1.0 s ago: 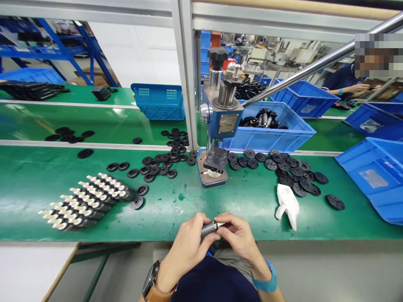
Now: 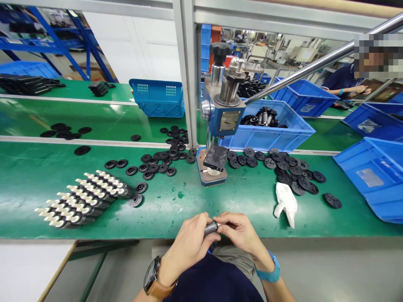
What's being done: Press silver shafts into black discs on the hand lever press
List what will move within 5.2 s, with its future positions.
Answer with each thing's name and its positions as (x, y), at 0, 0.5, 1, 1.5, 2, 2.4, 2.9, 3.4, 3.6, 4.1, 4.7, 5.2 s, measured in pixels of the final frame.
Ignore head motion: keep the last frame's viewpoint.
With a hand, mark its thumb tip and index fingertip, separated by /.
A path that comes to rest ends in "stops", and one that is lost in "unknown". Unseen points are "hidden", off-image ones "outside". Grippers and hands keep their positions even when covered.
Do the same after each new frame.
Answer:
silver shaft with white tip: (210, 227) (212, 222) (212, 222) (212, 219) (211, 218) (210, 218) (209, 217) (207, 222) (207, 224) (208, 226) (211, 231) (189, 226)
large black disc: (252, 162) (252, 162) (252, 162) (252, 162) (252, 162) (252, 160) (231, 206) (227, 215) (229, 216) (219, 222) (218, 232) (189, 225)
left hand: (213, 232)/(211, 229) (213, 217)/(212, 222) (213, 216)/(210, 226) (212, 210)/(215, 220) (211, 214)/(209, 220) (210, 216)/(207, 220) (214, 218)/(209, 215) (210, 225)/(208, 223) (211, 226)/(208, 225) (210, 230)/(209, 226) (207, 235)/(209, 237) (188, 232)/(188, 235)
right hand: (216, 228)/(211, 223) (219, 223)/(215, 209) (215, 221)/(214, 219) (221, 220)/(219, 206) (245, 177)/(245, 173) (247, 159)/(251, 158) (236, 212)/(226, 195) (234, 228)/(221, 202) (236, 233)/(223, 202) (221, 244)/(214, 208) (217, 252)/(212, 213) (196, 247)/(184, 210)

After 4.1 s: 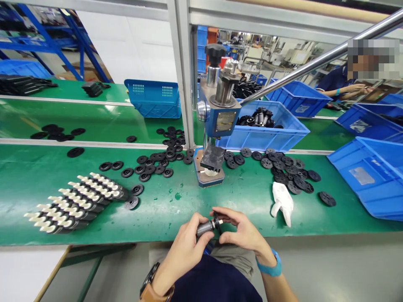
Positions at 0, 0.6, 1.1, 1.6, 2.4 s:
silver shaft with white tip: (206, 227) (209, 233) (186, 228) (177, 227) (162, 225)
large black disc: (217, 223) (215, 233) (184, 228) (171, 223) (152, 216)
small black disc with hub: (132, 202) (132, 202) (132, 202) (132, 202) (185, 215)
left hand: (208, 231)/(207, 227) (205, 236)/(207, 239) (186, 234)/(186, 237) unknown
right hand: (218, 245)/(211, 209) (215, 253)/(209, 214) (193, 249)/(181, 212) (151, 205)/(147, 198) (182, 203)/(183, 212)

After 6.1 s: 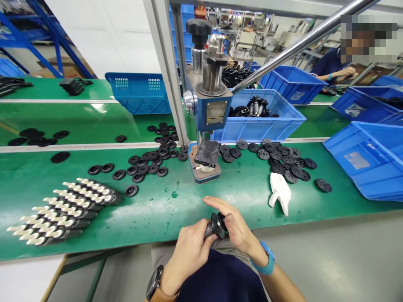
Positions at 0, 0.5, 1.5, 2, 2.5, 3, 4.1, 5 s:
silver shaft with white tip: (208, 230) (212, 236) (206, 242) (208, 240) (191, 168) (206, 144) (205, 145) (202, 192)
large black disc: (217, 226) (218, 234) (206, 240) (208, 239) (204, 173) (209, 157) (208, 156) (202, 190)
small black disc with hub: (222, 225) (222, 234) (210, 242) (212, 240) (207, 176) (209, 161) (208, 161) (204, 191)
steel press lever with red knob: (303, 44) (303, 44) (303, 44) (303, 44) (303, 44) (303, 44) (273, 139) (305, 42)
left hand: (210, 232)/(210, 235) (210, 242)/(210, 243) (214, 243)/(213, 223) (216, 241)/(214, 223) (198, 169)/(195, 165) (209, 144)/(210, 138) (209, 145)/(210, 142) (195, 185)/(200, 179)
right hand: (229, 217)/(205, 202) (222, 216)/(198, 218) (200, 275)/(198, 224) (204, 270)/(200, 224) (228, 203)/(225, 183) (302, 142)/(321, 110) (371, 171)/(337, 183) (219, 204)/(219, 178)

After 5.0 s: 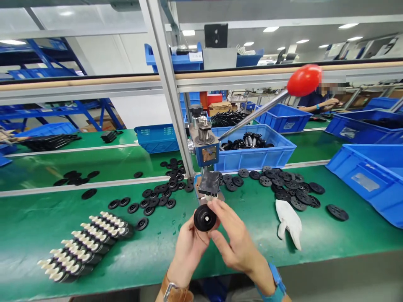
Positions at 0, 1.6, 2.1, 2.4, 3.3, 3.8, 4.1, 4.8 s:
silver shaft with white tip: (128, 232) (124, 237) (127, 247) (194, 248) (209, 254) (211, 259) stops
left hand: (200, 214)/(204, 208) (125, 234)/(123, 230) (133, 242)/(134, 244) (184, 237)/(185, 248) (212, 257)/(208, 254) (216, 262)/(212, 258) (215, 261)/(212, 260) (213, 262)/(212, 266)
right hand: (220, 230)/(216, 204) (255, 217)/(253, 214) (235, 241)/(233, 240) (201, 261)/(197, 237) (218, 253)/(214, 237) (219, 257)/(215, 249) (218, 258)/(213, 250) (217, 264)/(209, 259)

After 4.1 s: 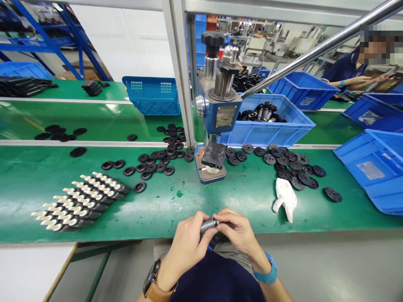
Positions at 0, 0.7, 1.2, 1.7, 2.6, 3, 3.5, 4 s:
large black disc: (241, 156) (241, 156) (241, 156) (241, 156) (240, 155) (251, 161) (228, 210) (218, 222)
left hand: (214, 227)/(210, 225) (211, 227)/(209, 229) (213, 216)/(210, 226) (212, 211)/(214, 224) (204, 221)/(212, 219) (206, 219)/(209, 220) (214, 221)/(210, 221) (212, 225)/(212, 222)
right hand: (217, 226)/(212, 218) (216, 230)/(207, 225) (218, 225)/(212, 215) (217, 221)/(216, 214) (237, 153)/(240, 149) (243, 159)/(244, 156) (237, 209)/(224, 198) (224, 234)/(218, 207)

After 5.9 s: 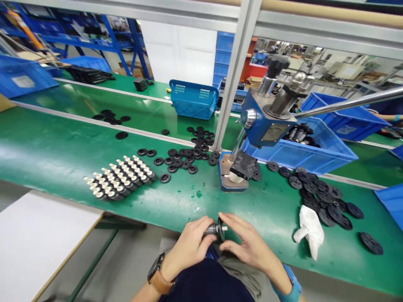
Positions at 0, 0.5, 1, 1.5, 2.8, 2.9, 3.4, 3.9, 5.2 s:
silver shaft with white tip: (212, 229) (170, 220) (181, 214) (173, 214) (220, 236) (220, 236) (220, 236) (220, 237) (221, 240)
large black disc: (221, 229) (175, 214) (184, 207) (174, 205) (221, 233) (221, 233) (221, 233) (220, 234) (222, 237)
small black disc with hub: (193, 169) (192, 170) (193, 198) (196, 207) (230, 235) (231, 235) (231, 234) (230, 235) (233, 239)
left hand: (212, 233)/(215, 232) (176, 217)/(178, 211) (185, 210)/(188, 207) (178, 211)/(180, 209) (226, 240)/(220, 227) (226, 240)/(220, 228) (222, 236)/(213, 234) (225, 238)/(214, 235) (228, 241)/(216, 237)
right hand: (218, 249)/(216, 215) (188, 173)/(193, 167) (205, 181)/(203, 181) (193, 213)/(195, 201) (217, 245)/(227, 222) (217, 245)/(228, 223) (216, 244)/(229, 225) (217, 246)/(229, 226) (217, 249)/(229, 228)

